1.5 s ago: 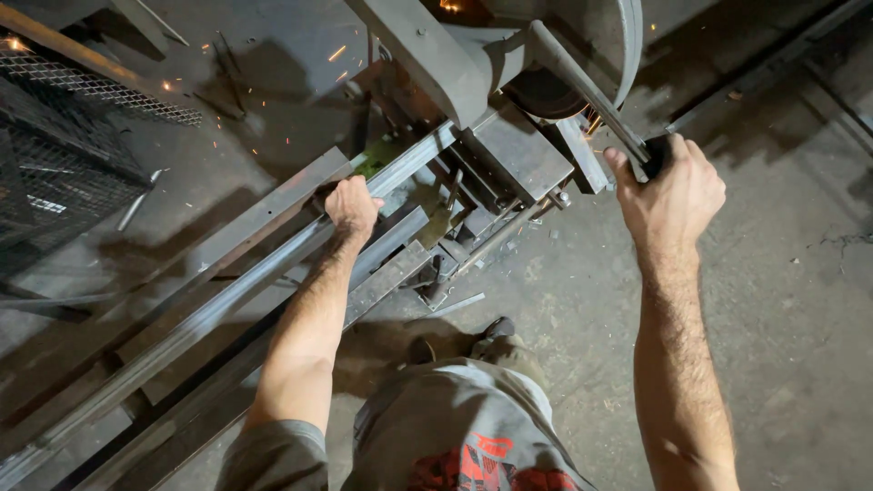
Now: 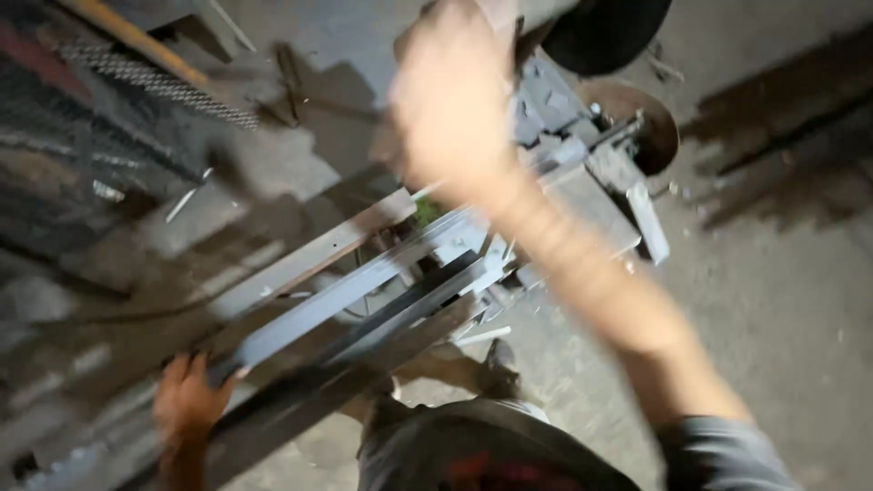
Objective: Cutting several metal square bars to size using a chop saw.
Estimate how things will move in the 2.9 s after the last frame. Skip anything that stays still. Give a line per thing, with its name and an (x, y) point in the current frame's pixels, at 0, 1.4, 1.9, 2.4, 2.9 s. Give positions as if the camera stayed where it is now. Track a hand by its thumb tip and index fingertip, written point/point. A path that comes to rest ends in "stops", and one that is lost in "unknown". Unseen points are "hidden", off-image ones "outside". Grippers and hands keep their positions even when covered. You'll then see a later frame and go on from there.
long steel bar: (300, 319) (394, 361) (370, 287) (465, 320) (415, 369)
left hand: (243, 374)/(202, 352) (338, 382)/(328, 389) (411, 340)/(403, 330) outside/(425, 484) outside
right hand: (360, 223)/(383, 192) (571, 326)/(580, 304) (449, 326)/(429, 171) (503, 265)/(474, 262) (469, 339)/(427, 343)

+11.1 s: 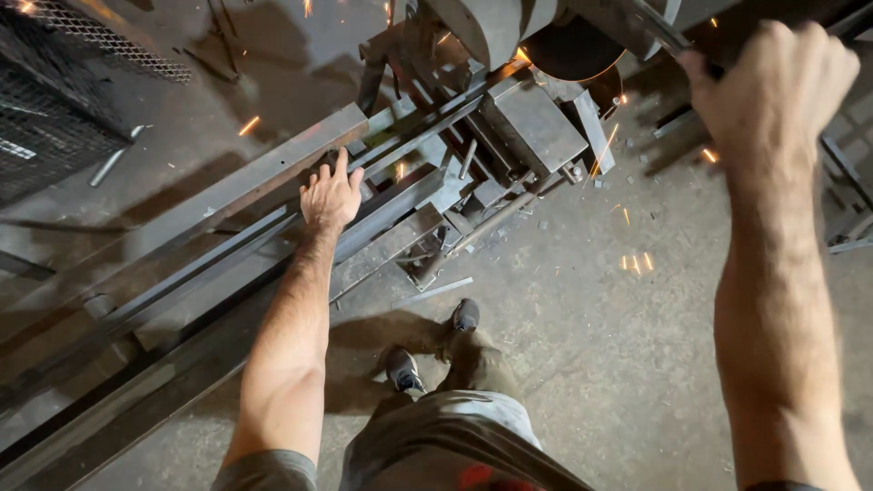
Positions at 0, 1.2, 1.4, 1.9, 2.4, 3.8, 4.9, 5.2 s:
right hand: (696, 68)/(741, 56) (637, 91)/(728, 41) (635, 89)/(724, 37) (630, 95)/(717, 68) (627, 98)/(709, 80) (616, 104)/(690, 85) (618, 120)/(688, 115) (619, 122)/(688, 116)

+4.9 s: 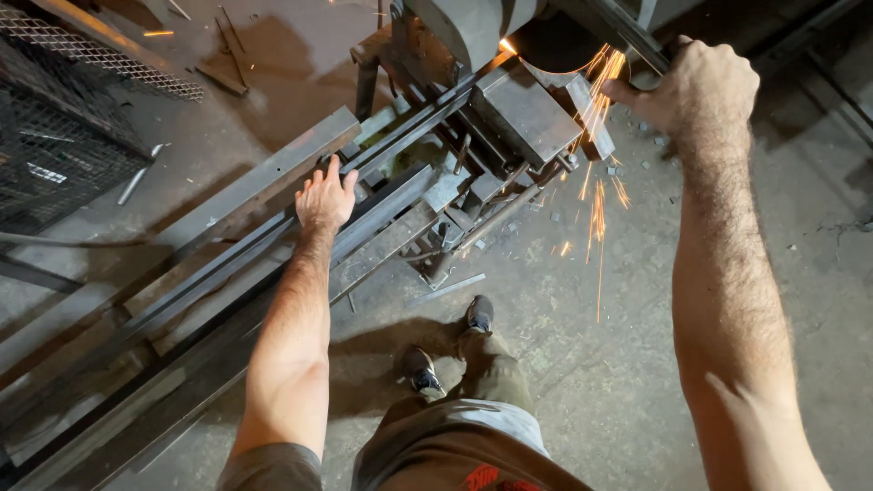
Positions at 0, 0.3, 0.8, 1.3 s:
right hand: (610, 101)/(687, 88) (611, 102)/(686, 90) (614, 109)/(684, 95) (615, 118)/(686, 114)

